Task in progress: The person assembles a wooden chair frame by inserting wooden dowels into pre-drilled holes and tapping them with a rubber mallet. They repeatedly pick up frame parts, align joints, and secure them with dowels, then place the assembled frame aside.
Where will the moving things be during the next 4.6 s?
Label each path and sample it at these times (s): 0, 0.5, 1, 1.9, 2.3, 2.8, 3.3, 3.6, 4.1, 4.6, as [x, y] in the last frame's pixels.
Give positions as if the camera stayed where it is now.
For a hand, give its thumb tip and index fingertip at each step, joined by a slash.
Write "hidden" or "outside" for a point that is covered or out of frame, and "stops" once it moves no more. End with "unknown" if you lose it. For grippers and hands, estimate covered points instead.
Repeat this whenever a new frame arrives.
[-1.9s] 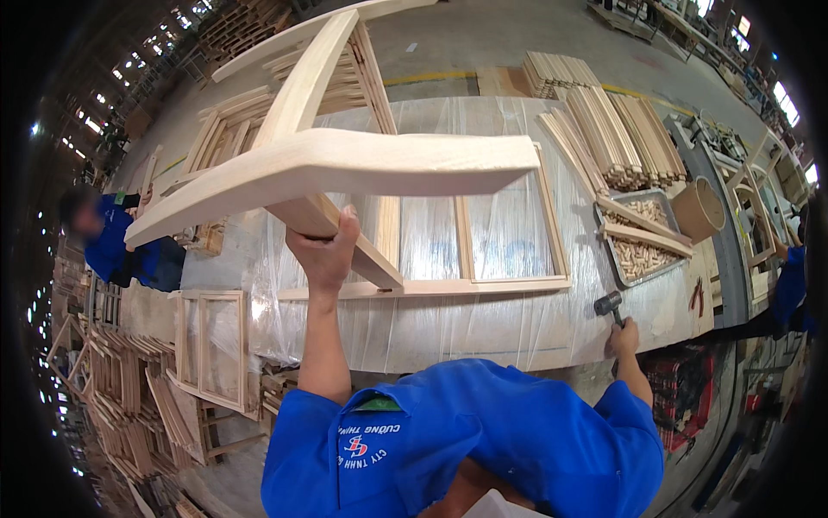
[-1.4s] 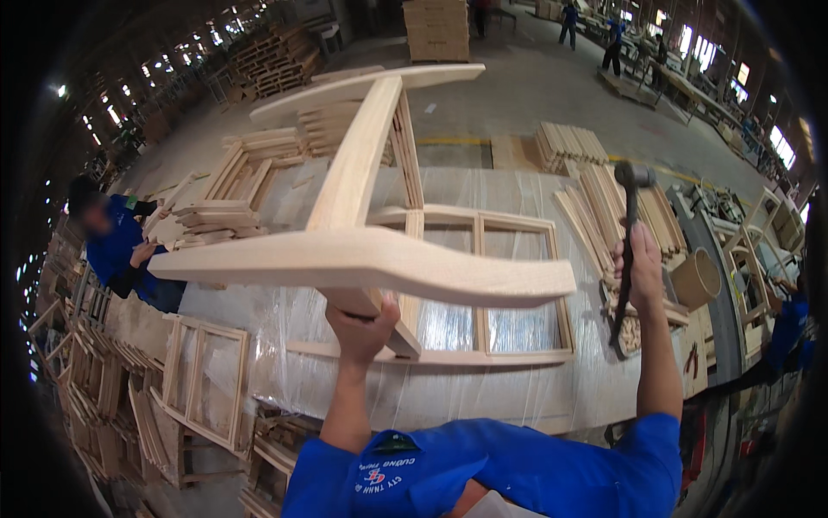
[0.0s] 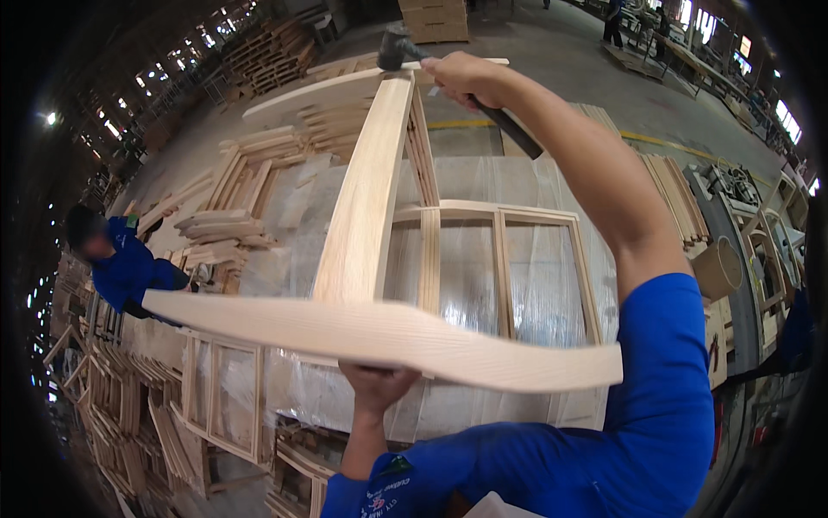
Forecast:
wooden chair frame: [395, 278] [411, 323] [400, 311] [390, 319] [386, 318] [400, 322] [413, 317] [407, 319] [436, 299] [451, 285]
black rubber mallet: [446, 80] [526, 360] [471, 362] [613, 361] [657, 457] hidden hidden outside [580, 451] [623, 375]
left hand: [416, 353]/[391, 330] [412, 319]/[386, 307] [406, 317]/[381, 304] [411, 332]/[384, 314] [418, 333]/[389, 317] [431, 340]/[405, 321] [435, 341]/[410, 326] [435, 341]/[413, 321] [418, 342]/[399, 328] [371, 317]/[341, 318]
right hand: [425, 65]/[445, 90] [510, 360]/[525, 349] [465, 368]/[477, 348] [621, 361]/[616, 356] [768, 377]/[760, 343] unknown

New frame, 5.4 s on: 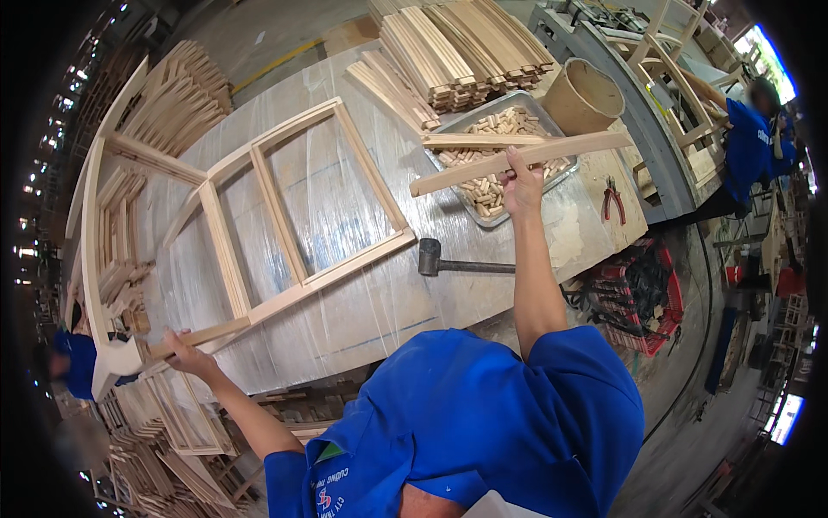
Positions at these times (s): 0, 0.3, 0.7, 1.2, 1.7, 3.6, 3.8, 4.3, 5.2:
wooden chair frame: [222, 246] [223, 237] [222, 242] [221, 238] [217, 246] [198, 252] [205, 255] [226, 242] [227, 247]
curved wooden armrest: [520, 158] [509, 164] [499, 174] stops
curved wooden armrest: [481, 140] [481, 140] [481, 140] [499, 138] [500, 102] [184, 344] [184, 344] [210, 349] [208, 347]
left hand: [164, 329]/[165, 331] [166, 321]/[166, 324] [165, 332]/[169, 335] [168, 338]/[171, 340] [177, 332]/[163, 336] [184, 342]/[130, 333] [185, 346]/[133, 335] [212, 364]/[177, 351] [305, 315]/[287, 290]
right hand: [510, 147]/[518, 148] [506, 144]/[505, 146] [513, 162]/[515, 171] [542, 128]/[546, 139] [500, 61]/[503, 62] [195, 366]/[195, 339] [201, 368]/[196, 340] [263, 337]/[265, 330] [256, 321]/[267, 320]

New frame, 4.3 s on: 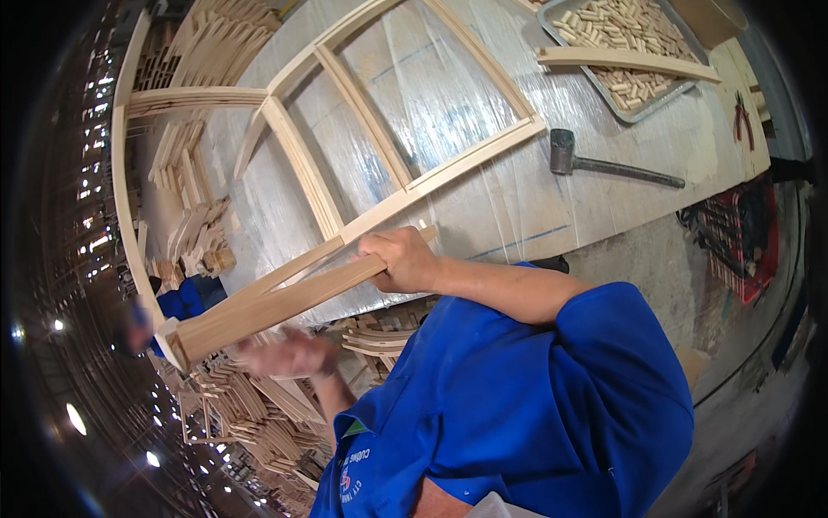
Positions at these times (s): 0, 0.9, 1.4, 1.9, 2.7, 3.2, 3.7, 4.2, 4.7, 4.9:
wooden chair frame: [300, 162] [306, 166] [304, 172] [285, 163] [285, 163] [281, 182] [274, 192] [279, 204] [278, 171] [279, 164]
black rubber mallet: [605, 166] [605, 166] [605, 166] [559, 185] [540, 249] [308, 398] [304, 405] [428, 274] [636, 190] [626, 158]
curved wooden armrest: [298, 298] [295, 298] [313, 279] [288, 292] [284, 290] [295, 286] [288, 296] [299, 294] [302, 278] [311, 275]
left hand: [301, 320]/[255, 317] [412, 229]/[387, 201] [425, 220]/[396, 191] [314, 239]/[322, 261] [280, 316]/[226, 339] [194, 285]/[185, 302] [191, 292]/[185, 310] [203, 308]/[186, 313] [315, 277]/[292, 267] [307, 251]/[301, 255]
right hand: [365, 267]/[367, 259] [354, 250]/[367, 247] [460, 222]/[463, 198] [553, 197]/[563, 189] [552, 222]/[537, 225] [299, 296]/[325, 317] [298, 302]/[321, 329] [426, 246]/[450, 242] [597, 151]/[607, 137] [498, 106]/[502, 90]

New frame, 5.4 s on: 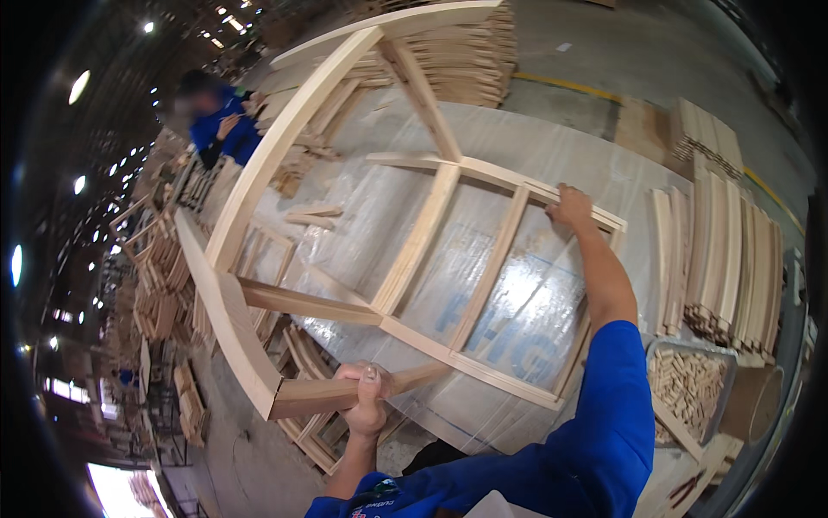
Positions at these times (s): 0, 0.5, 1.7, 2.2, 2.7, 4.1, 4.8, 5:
wooden chair frame: [417, 237] [398, 245] [471, 220] [463, 221] [463, 221] [463, 221] [408, 235] [420, 230]
curved wooden armrest: [675, 427] [675, 427] [675, 427] [669, 419] [685, 439] [602, 441] [567, 402] [578, 376]
curved wooden armrest: [356, 391] [262, 359] [295, 223] [287, 226] stops
left hand: [368, 371]/[366, 378] [254, 369]/[268, 369] [282, 183]/[293, 187] [352, 286]/[352, 280] [480, 335]/[482, 328] [523, 417]/[537, 391] [567, 377]/[629, 242] [585, 354]/[640, 239]
right hand: [546, 213]/[559, 189] [550, 237]/[564, 222] [571, 377]/[572, 377] [675, 411]/[672, 424] [687, 408]/[689, 410] [593, 384]/[602, 371] [562, 282]/[583, 283] [565, 270]/[580, 273]

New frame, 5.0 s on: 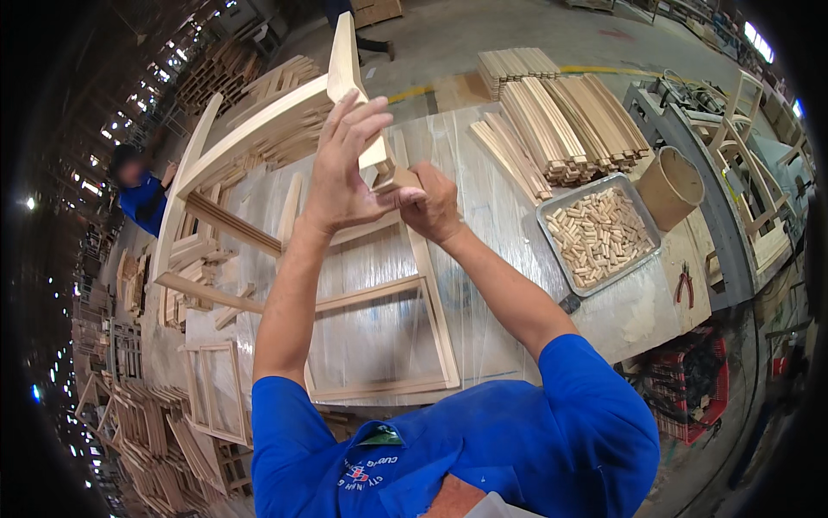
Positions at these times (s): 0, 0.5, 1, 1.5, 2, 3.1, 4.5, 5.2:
black rubber mallet: [569, 304] [569, 304] [569, 304] [569, 304] [569, 304] [574, 341] [469, 303] [415, 283]
curved wooden armrest: [399, 181] [394, 190] [408, 206] [394, 214] [393, 213] [409, 208] [392, 210] [408, 211]
left hand: [424, 195]/[390, 115] [421, 180]/[392, 126] [418, 172]/[395, 119] [438, 281]/[414, 255] [448, 289]/[417, 260] [422, 173]/[411, 183] [382, 192]/[395, 183] [358, 74]/[358, 80]
right hand: [399, 183]/[408, 175] [393, 204]/[400, 194] [399, 242]/[403, 229] [400, 239]/[402, 234] [404, 240]/[409, 237] [581, 326]/[573, 331] [471, 296]/[469, 304] [420, 271]/[427, 271]

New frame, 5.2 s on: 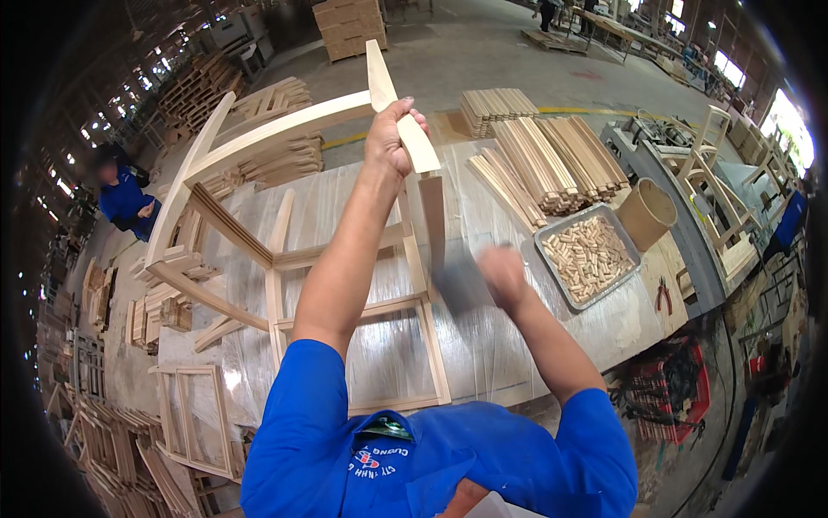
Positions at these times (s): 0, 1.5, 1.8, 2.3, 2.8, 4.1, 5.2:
wooden chair frame: [317, 253] [312, 260] [343, 239] [367, 274] [376, 185] hidden outside
black rubber mallet: [472, 282] [518, 350] [529, 355] stops
curved wooden armrest: [435, 227] [435, 227] [426, 240] [428, 260] [500, 347] hidden [719, 502]
curved wooden armrest: [207, 297] [207, 297] [185, 287] hidden hidden [688, 508] outside
left hand: [404, 98]/[401, 104] [356, 113]/[359, 143] [299, 145]/[290, 118] [256, 150]/[261, 137] [91, 160]/[83, 119] unknown
right hand: [462, 277]/[471, 276] [498, 362]/[502, 359] [452, 401]/[454, 409] [445, 399]/[452, 402] [481, 407]/[469, 405] unknown

